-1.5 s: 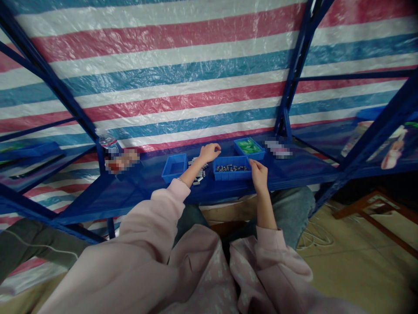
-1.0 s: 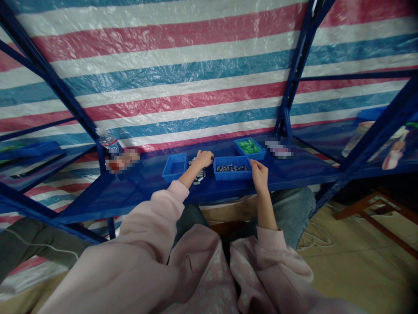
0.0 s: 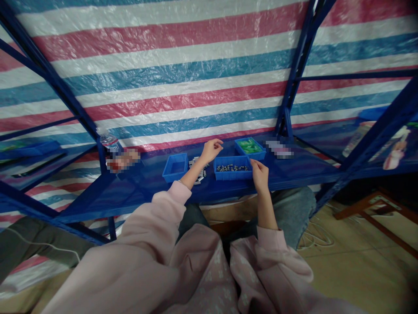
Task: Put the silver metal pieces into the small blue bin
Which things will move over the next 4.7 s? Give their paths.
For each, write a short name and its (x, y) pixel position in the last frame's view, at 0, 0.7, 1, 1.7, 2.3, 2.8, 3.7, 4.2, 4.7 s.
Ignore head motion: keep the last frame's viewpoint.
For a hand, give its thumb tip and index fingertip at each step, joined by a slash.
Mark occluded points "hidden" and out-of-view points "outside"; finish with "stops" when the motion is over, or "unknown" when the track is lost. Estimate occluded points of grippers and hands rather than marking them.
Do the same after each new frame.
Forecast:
left hand: (221, 148)/(223, 144) (233, 161)/(239, 158) (231, 160)/(238, 157) (218, 167)/(222, 160) (225, 169)/(220, 159) (226, 170)/(219, 158) (228, 172)/(219, 158) (230, 177)/(213, 159) (229, 176)/(213, 159)

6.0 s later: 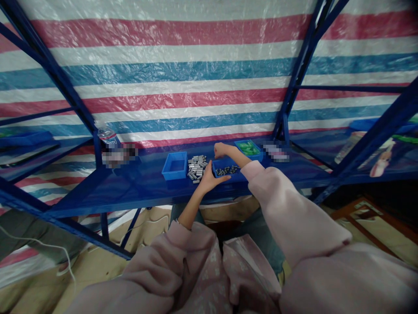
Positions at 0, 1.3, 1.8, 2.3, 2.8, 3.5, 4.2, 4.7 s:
right hand: (217, 159)/(217, 158) (211, 158)/(211, 156) (205, 164)/(207, 159) (214, 160)/(212, 156) (225, 159)/(222, 158) (210, 152)/(206, 152) (215, 174)/(208, 161) (202, 167)/(201, 158)

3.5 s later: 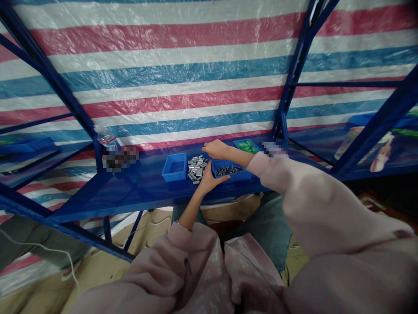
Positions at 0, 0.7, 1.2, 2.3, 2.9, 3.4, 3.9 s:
blue bin of dark metal pieces: (230, 171) (223, 172) (221, 172) (231, 169) (232, 170) (223, 172) (223, 173)
right hand: (209, 152)/(205, 152) (215, 174)/(208, 161) (202, 167)/(201, 158) (232, 157)/(231, 157) (220, 156)/(223, 156) (203, 165)/(206, 160) (203, 166)/(203, 159)

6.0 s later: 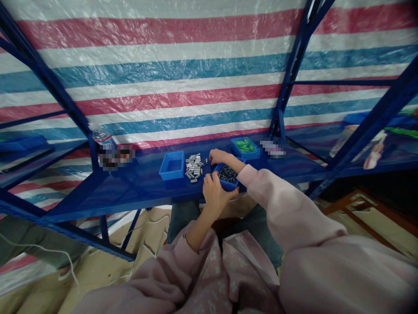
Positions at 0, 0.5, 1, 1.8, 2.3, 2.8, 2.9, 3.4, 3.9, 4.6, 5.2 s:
blue bin of dark metal pieces: (227, 176) (227, 171) (225, 167) (228, 154) stops
empty small blue bin: (172, 166) (172, 166) (172, 166) (172, 166) (172, 166) (172, 166) (172, 166) (172, 166) (172, 166) (171, 165) (163, 162)
left hand: (236, 187)/(218, 173) (231, 186)/(215, 171) (236, 183)/(215, 167) (231, 166)/(227, 156) (229, 165)/(227, 155) (227, 162)/(227, 158) (227, 162)/(227, 157) (227, 165)/(229, 158) (228, 165)/(229, 157) (196, 165)/(188, 156) (172, 168)/(145, 167)
right hand: (213, 164)/(211, 163) (222, 153)/(218, 153) (240, 152)/(241, 145) (243, 154)/(244, 149) (243, 155)/(244, 151) (241, 156)/(244, 152) (241, 156)/(244, 153) (242, 155)/(245, 153) (243, 155)/(245, 153) (243, 160)/(246, 151) (242, 167)/(249, 156)

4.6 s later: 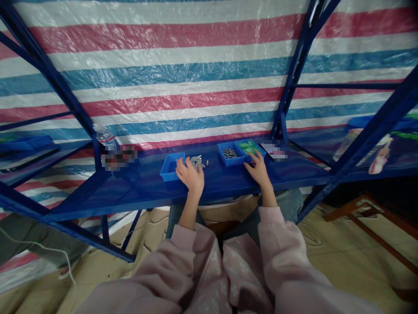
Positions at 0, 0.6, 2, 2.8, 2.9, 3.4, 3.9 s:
empty small blue bin: (172, 167) (164, 164) (227, 177) stops
left hand: (197, 167)/(189, 158) (173, 170)/(146, 168) (206, 175)/(205, 166) (200, 188)/(195, 180) (200, 186)/(196, 181) (194, 183)/(194, 182) (201, 164)/(199, 162)
right hand: (244, 162)/(247, 153) (243, 169)/(250, 158) (245, 176)/(240, 171) (229, 185)/(238, 185) (228, 184)/(237, 185) (233, 182)/(237, 185) (235, 182)/(238, 185)

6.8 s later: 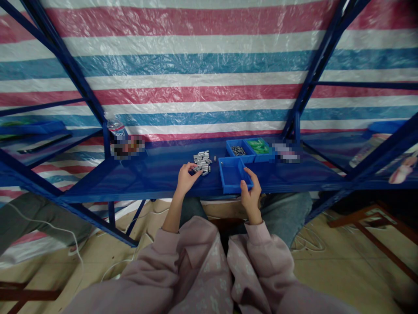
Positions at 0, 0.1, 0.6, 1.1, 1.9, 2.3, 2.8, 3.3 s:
small silver metal piece: hidden hidden (202, 173) (225, 153) hidden hidden hidden hidden
left hand: (201, 171)/(198, 167) (203, 173)/(199, 168) (206, 175)/(205, 174) (226, 155)/(225, 153) (233, 160)/(232, 163) (233, 161)/(232, 163) (231, 160)/(230, 163) (226, 163)/(225, 163)

